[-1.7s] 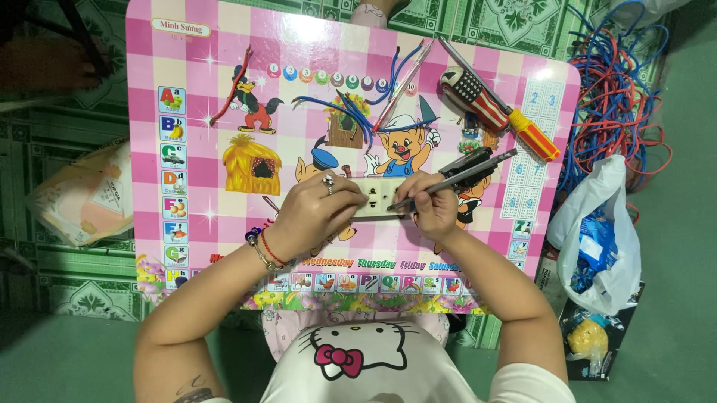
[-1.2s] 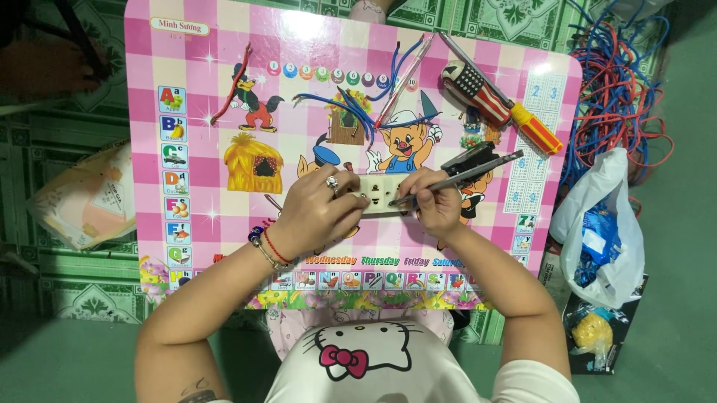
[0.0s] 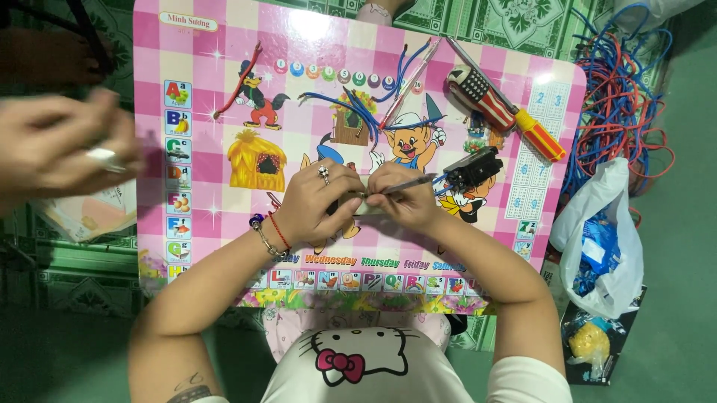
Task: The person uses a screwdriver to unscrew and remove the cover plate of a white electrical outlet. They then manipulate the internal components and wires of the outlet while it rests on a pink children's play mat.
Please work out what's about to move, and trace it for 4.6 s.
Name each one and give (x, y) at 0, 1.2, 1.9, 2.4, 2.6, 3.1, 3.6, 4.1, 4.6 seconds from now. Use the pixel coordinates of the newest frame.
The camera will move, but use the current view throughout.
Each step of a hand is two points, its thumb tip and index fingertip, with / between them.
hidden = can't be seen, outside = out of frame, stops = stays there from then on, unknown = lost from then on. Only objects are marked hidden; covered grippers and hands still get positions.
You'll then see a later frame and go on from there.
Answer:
slim grey metal screwdriver: (401, 186) (406, 180) (410, 172) (411, 179) (413, 178) (412, 177) (415, 176) (412, 176) hidden
bunch of long blue wires: (352, 107) (257, 156) hidden hidden hidden (241, 159) (229, 160) stops
left hand: (360, 199)/(364, 192) (318, 160)/(331, 149) (238, 225)/(256, 207) (202, 175)/(189, 163) (221, 170)/(216, 157) (242, 170)/(232, 168) (313, 173)/(311, 168) (358, 150)/(359, 140) (408, 192)/(421, 174)
right hand: (364, 197)/(375, 197) (364, 200)/(376, 193) (367, 195)/(380, 192) (369, 196)/(379, 192) (369, 197)/(379, 192) (367, 195)/(377, 192) (376, 190)/(380, 191) (374, 189)/(377, 190) (381, 199)/(371, 190)

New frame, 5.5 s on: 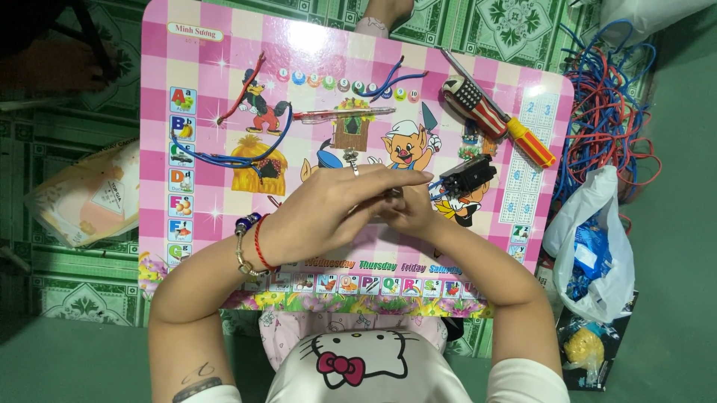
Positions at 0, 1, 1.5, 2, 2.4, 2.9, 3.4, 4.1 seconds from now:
left hand: (383, 203)/(424, 178) (374, 211)/(431, 186) (403, 221)/(421, 201) (394, 207)/(423, 193) (398, 198)/(415, 186) (394, 210)/(408, 205) (387, 201)/(427, 206) (399, 208)/(410, 208)
right hand: (374, 204)/(389, 208) (376, 204)/(373, 204) (379, 219)/(365, 196) (365, 206)/(365, 188) (368, 199)/(368, 192) (362, 213)/(367, 209) (384, 202)/(385, 201) (400, 193)/(393, 200)

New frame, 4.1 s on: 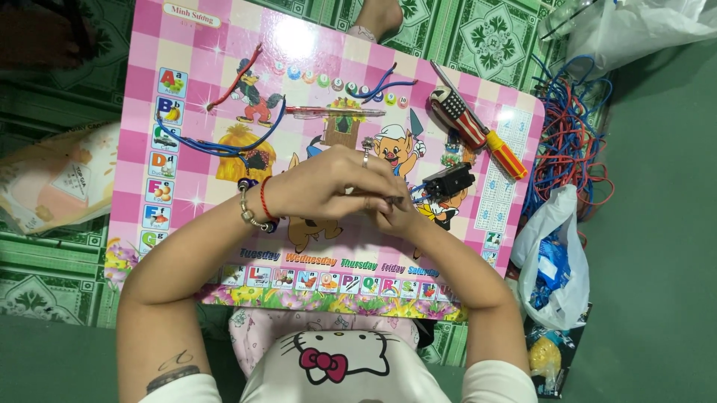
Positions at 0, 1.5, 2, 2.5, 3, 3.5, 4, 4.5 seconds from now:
white electrical outlet: hidden (364, 200) (373, 204) (375, 198) (384, 177) (374, 176) stops
slim grey metal screwdriver: hidden (448, 151) (421, 162) (418, 177) (440, 156) (419, 160) (429, 165) (414, 179)
left hand: (393, 207)/(403, 207) (378, 205)/(376, 198) (372, 201)/(374, 203) (365, 222)/(369, 207) (366, 193)/(388, 176) (372, 197)/(386, 160) (373, 193)/(387, 159) (377, 193)/(388, 160)
right hand: (388, 197)/(379, 203) (428, 169)/(407, 176) (405, 178)/(387, 189) (404, 188)/(388, 198) (420, 164)/(401, 175) (405, 168)/(395, 179) (406, 168)/(398, 183) (383, 177)/(391, 184)

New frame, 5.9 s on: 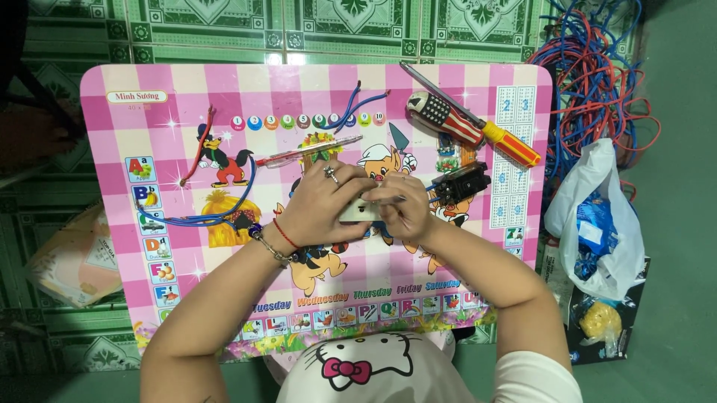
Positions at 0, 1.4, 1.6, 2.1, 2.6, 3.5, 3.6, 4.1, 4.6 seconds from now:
slim grey metal screwdriver: (385, 200) (395, 198) (408, 194) (391, 200) (404, 204) (403, 203) (404, 198) (408, 214) (452, 209)
right hand: (381, 204)/(366, 199) (377, 204)/(370, 199) (384, 206)/(377, 199) (385, 202)/(371, 199) (384, 210)/(377, 204) (381, 212)/(375, 203) (377, 207)/(380, 202) (371, 210)/(381, 203) (420, 208)/(407, 198)

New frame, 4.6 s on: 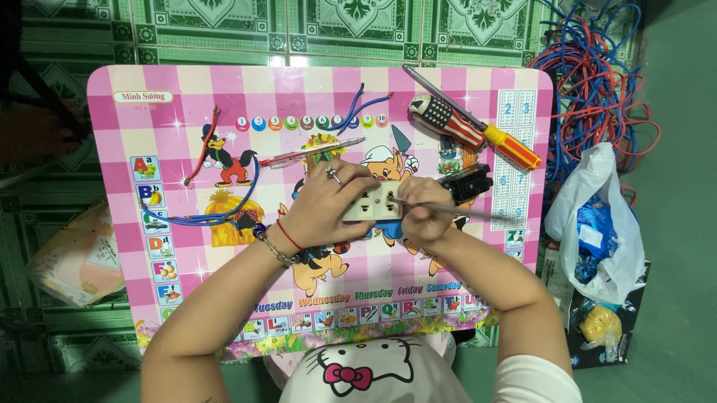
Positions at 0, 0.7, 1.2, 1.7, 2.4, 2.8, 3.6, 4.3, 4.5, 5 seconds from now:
white electrical outlet: (370, 201) (359, 205) (353, 210) (355, 211) (357, 212) (357, 204) hidden hidden hidden hidden
slim grey metal screwdriver: (454, 210) (410, 211) (379, 229) (389, 238) (360, 215) (375, 196) (385, 200) (393, 204) (410, 206) (396, 203)
left hand: (372, 220)/(377, 183) (352, 225)/(381, 183) (373, 214)/(389, 206) (379, 229)/(383, 224) (378, 224)/(402, 208) (395, 202)/(383, 193) (393, 222)/(413, 214) (402, 218)/(411, 201) (408, 221)/(405, 208) (409, 229)/(409, 215)
right hand: (421, 209)/(408, 199) (375, 219)/(371, 207) (357, 207)/(355, 201) (363, 223)/(365, 208) (360, 212)/(360, 206) (364, 196)/(376, 210) (368, 218)/(360, 203) (350, 199)/(357, 201) (361, 189)/(366, 191) (388, 188)/(388, 190)

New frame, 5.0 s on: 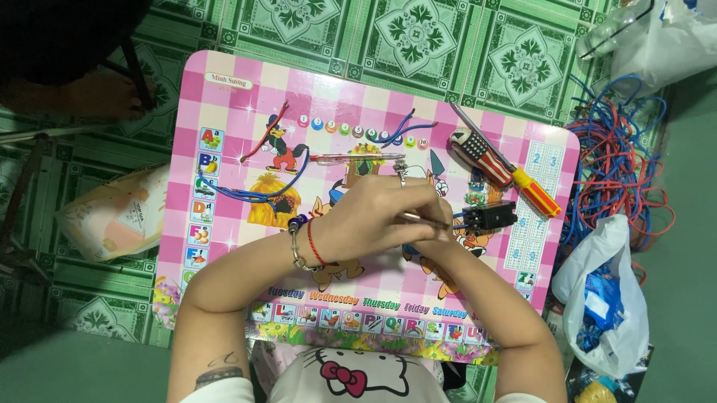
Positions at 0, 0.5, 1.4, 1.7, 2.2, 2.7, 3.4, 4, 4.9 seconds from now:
slim grey metal screwdriver: (423, 219) (414, 222) (424, 217) (444, 200) (445, 194) (442, 189) (445, 187) (461, 186) (432, 195)
left hand: (441, 233)/(444, 221) (439, 228)/(438, 219) (445, 237)/(446, 203) (382, 211)/(385, 203) (386, 209)/(380, 203) (381, 207)/(386, 199) (382, 211)/(387, 202) (382, 187)/(375, 185) (395, 242)/(394, 193)
right hand: (413, 211)/(412, 213) (425, 233)/(422, 234) (405, 206)/(398, 203) (406, 202)/(397, 199) (409, 201)/(398, 199) (413, 202)/(399, 199) (414, 200)/(402, 199) (418, 201)/(406, 201) (406, 206)/(400, 208)

